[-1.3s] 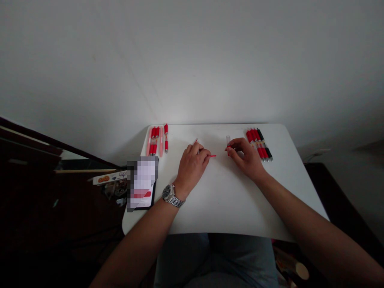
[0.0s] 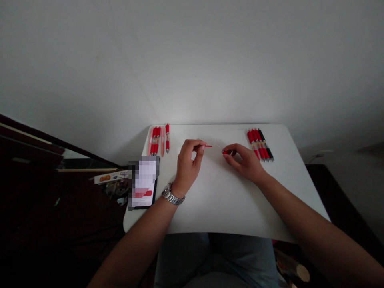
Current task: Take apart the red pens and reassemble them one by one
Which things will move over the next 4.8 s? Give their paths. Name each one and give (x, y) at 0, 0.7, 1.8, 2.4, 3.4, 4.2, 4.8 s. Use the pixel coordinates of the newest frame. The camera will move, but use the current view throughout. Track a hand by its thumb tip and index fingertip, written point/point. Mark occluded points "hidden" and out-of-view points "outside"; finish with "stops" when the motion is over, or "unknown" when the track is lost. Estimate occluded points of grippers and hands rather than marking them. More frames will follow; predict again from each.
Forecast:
short thin red plunger rod: (207, 146) (214, 152) hidden hidden hidden hidden hidden
left hand: (204, 148)/(205, 145) (208, 151)/(210, 147) (207, 151)/(211, 148) (198, 145)/(199, 143) (190, 150)/(191, 147) (191, 150)/(191, 149) (196, 150)/(196, 144)
right hand: (225, 156)/(224, 153) (223, 159)/(221, 155) (224, 157)/(224, 153) (228, 151)/(233, 147) (228, 151)/(232, 148) stops

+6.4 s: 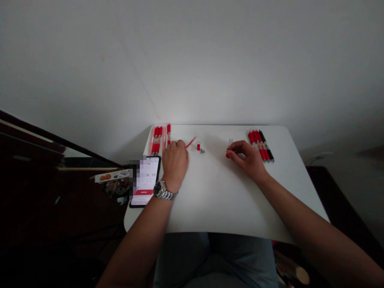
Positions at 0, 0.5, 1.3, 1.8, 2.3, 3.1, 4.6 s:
red ink refill: (187, 146) (187, 147) (193, 137) (199, 143) (208, 149) (212, 150) (213, 151)
left hand: (184, 149)/(185, 148) (185, 149)/(184, 150) (200, 142)/(196, 143) (205, 146)/(205, 144) (214, 153)/(215, 150) (207, 148)/(207, 147) (209, 149)/(211, 148)
right hand: (227, 153)/(230, 149) (228, 153)/(230, 150) (225, 157)/(226, 153) (224, 159)/(223, 156) stops

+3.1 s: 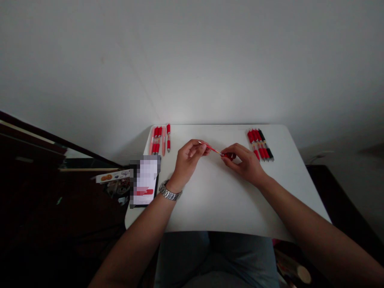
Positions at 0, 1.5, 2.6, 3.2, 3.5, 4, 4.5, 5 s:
red rubber grip sleeve: (198, 147) (198, 147) (198, 147) (198, 147) (198, 146) (196, 142) (194, 140) (192, 143)
left hand: (206, 147)/(207, 146) (208, 148)/(210, 147) (197, 141)/(198, 137) (196, 147)/(198, 141) (199, 148)/(201, 143) (195, 141)/(195, 137) (192, 140)/(192, 136) (192, 147)/(195, 141)

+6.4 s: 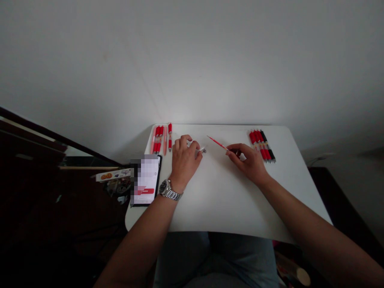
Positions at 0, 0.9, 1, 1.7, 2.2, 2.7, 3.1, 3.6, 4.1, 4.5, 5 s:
red upper pen barrel with clip: (235, 153) (235, 154) (235, 154) (233, 156) (233, 156) (233, 156) (232, 157) (231, 157) (230, 158) (229, 154) (227, 152)
red ink refill: (220, 145) (221, 145) (221, 145) (219, 148) (218, 150) (218, 150) (217, 150) (216, 151) (215, 150) (213, 149) (212, 146)
clear lower pen barrel: (200, 149) (199, 145) (199, 145) (198, 142) (201, 141) (203, 142) (206, 145) (213, 150) (215, 150) (214, 149) (213, 147)
left hand: (199, 152)/(200, 149) (198, 147)/(199, 145) (197, 147)/(199, 144) (200, 143)/(195, 139) (197, 140)/(196, 140) (201, 142)/(200, 141) (210, 148)/(210, 145) (215, 152)/(214, 149) (212, 150)/(212, 147) (211, 150)/(211, 146) (210, 147)/(209, 144)
right hand: (228, 153)/(227, 150) (228, 154)/(227, 150) (228, 154)/(227, 151) (227, 156)/(226, 153) (226, 157)/(225, 154) (227, 157)/(225, 154) (226, 158)/(224, 154) (225, 158)/(223, 154) (223, 159)/(224, 151) (226, 158)/(225, 152) (226, 157)/(228, 149)

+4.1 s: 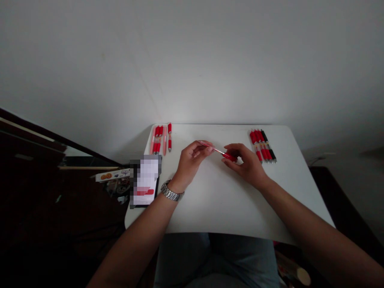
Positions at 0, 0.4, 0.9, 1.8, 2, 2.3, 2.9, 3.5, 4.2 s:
red upper pen barrel with clip: (230, 158) (229, 154) (228, 152) (227, 152) (227, 153) (229, 153) (230, 156) (235, 152) (237, 151)
red ink refill: (215, 150) (214, 149) (213, 146) (213, 147) (213, 147) (213, 147) (214, 149) (220, 144) (221, 142)
clear lower pen barrel: (216, 150) (215, 149) (214, 147) (214, 148) (213, 148) (214, 148) (216, 151) (222, 145) (223, 143)
left hand: (213, 150)/(213, 147) (212, 150)/(212, 146) (210, 147)/(210, 144) (210, 147)/(210, 145) (210, 147)/(209, 144) (211, 149)/(211, 146) (215, 151)/(214, 149) (197, 146)/(202, 142) (201, 154)/(203, 149)
right hand: (224, 159)/(225, 150) (227, 158)/(226, 152) (227, 157)/(229, 149) (229, 155)/(226, 153) (225, 158)/(227, 151) (228, 156)/(227, 155) (226, 159)/(223, 156) (230, 153)/(229, 152) (230, 151)/(231, 150)

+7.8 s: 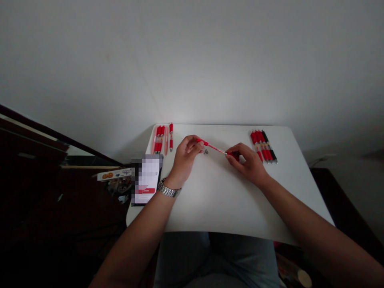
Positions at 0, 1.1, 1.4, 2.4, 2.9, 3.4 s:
red rubber grip sleeve: (203, 142) (207, 145) (208, 146) (195, 137) (200, 140) (201, 143)
left hand: (203, 144)/(200, 140) (209, 147)/(207, 144) (209, 147)/(207, 144) (198, 140)/(197, 134) (200, 141)/(201, 137) (201, 143)/(204, 140)

